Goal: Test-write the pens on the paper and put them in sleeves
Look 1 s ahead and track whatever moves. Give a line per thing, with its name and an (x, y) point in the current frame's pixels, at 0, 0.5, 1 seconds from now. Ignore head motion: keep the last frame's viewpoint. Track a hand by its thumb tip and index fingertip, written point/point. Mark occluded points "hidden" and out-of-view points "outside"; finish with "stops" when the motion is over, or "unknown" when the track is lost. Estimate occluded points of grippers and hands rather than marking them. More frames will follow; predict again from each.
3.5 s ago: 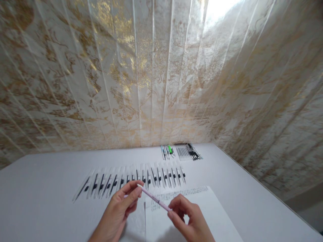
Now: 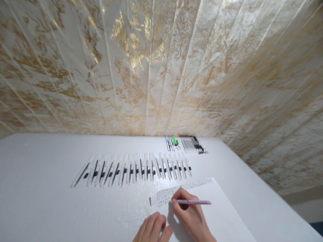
pink pen: (192, 202) (191, 202) (198, 196)
right hand: (173, 201)/(175, 207) (173, 201)/(175, 208) (179, 189)/(177, 191)

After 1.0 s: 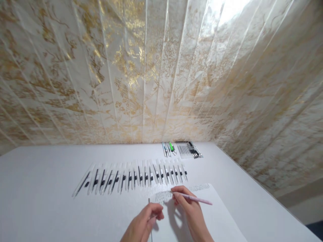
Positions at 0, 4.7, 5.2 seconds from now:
pink pen: (192, 198) (201, 150) (201, 150)
black pen refill: hidden (154, 145) (163, 143)
left hand: (155, 210)/(160, 206) (162, 138)/(162, 139) (168, 144)/(166, 144)

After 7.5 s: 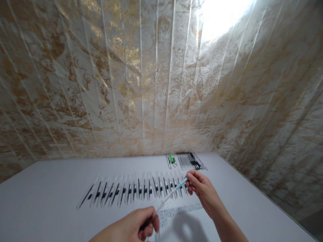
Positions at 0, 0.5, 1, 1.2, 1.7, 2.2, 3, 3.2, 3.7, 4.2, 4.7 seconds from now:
light blue pen: (175, 189) (176, 189) (175, 190) (175, 188) (175, 189) (174, 190) (174, 191) (161, 210) (162, 207) (179, 179) (171, 180)
black pen refill: (148, 221) (147, 221) (148, 221) (146, 220) (147, 220) (146, 220) (145, 220) (143, 229) hidden hidden hidden
translucent blue pen cap: (157, 237) (156, 237) (156, 237) (153, 236) (154, 236) (153, 236) (153, 238) outside (160, 232) (146, 204) (139, 185)
left hand: outside/(157, 234) outside/(157, 234) outside/(157, 235) outside/(155, 233) outside/(155, 234) outside/(154, 234) outside/(153, 233) outside/(155, 237) (156, 234)/(164, 231) (143, 204)/(153, 203) (137, 182)/(139, 178)
right hand: (186, 173)/(187, 179) (187, 173)/(187, 179) (187, 173)/(187, 179) (188, 173)/(188, 179) (187, 174)/(187, 180) (186, 174)/(187, 180) (187, 174)/(187, 181) (175, 191)/(176, 195) (172, 194)/(172, 195) (184, 178)/(183, 179) (185, 175)/(184, 178)

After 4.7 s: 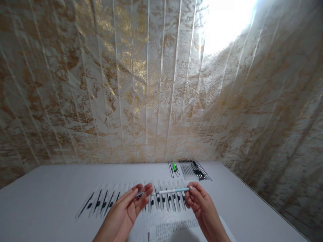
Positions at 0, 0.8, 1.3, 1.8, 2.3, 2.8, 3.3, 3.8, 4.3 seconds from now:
light blue pen: (175, 191) (160, 198) (155, 197) (149, 206) (147, 208) (153, 204) (159, 204) (157, 197) (160, 199)
translucent blue pen cap: (141, 194) (137, 192) (131, 191) (128, 187) (129, 188) (123, 189) hidden hidden hidden
left hand: (139, 191)/(142, 187) (137, 188)/(137, 188) (126, 187)/(129, 186) (124, 187)/(127, 182) (127, 187)/(129, 182) (128, 187)/(128, 181) (147, 192)/(144, 191) (143, 190)/(141, 186) (146, 192)/(145, 188)
right hand: (189, 186)/(188, 189) (177, 196)/(178, 201) (169, 203)/(168, 206) (164, 210)/(164, 214) (163, 210)/(163, 215) (164, 210)/(164, 212) (173, 197)/(167, 219) (168, 204)/(169, 204) (174, 196)/(172, 214)

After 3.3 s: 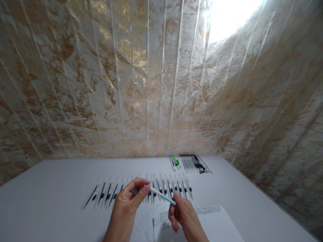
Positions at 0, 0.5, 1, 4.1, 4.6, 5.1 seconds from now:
light blue pen: (163, 196) (160, 190) (163, 191) (194, 223) (194, 225) (202, 219)
right hand: (176, 189)/(169, 210) (171, 196)/(171, 196) (177, 188)/(175, 205) (177, 224)/(179, 231) (177, 224)/(179, 231) (184, 212)/(182, 213)

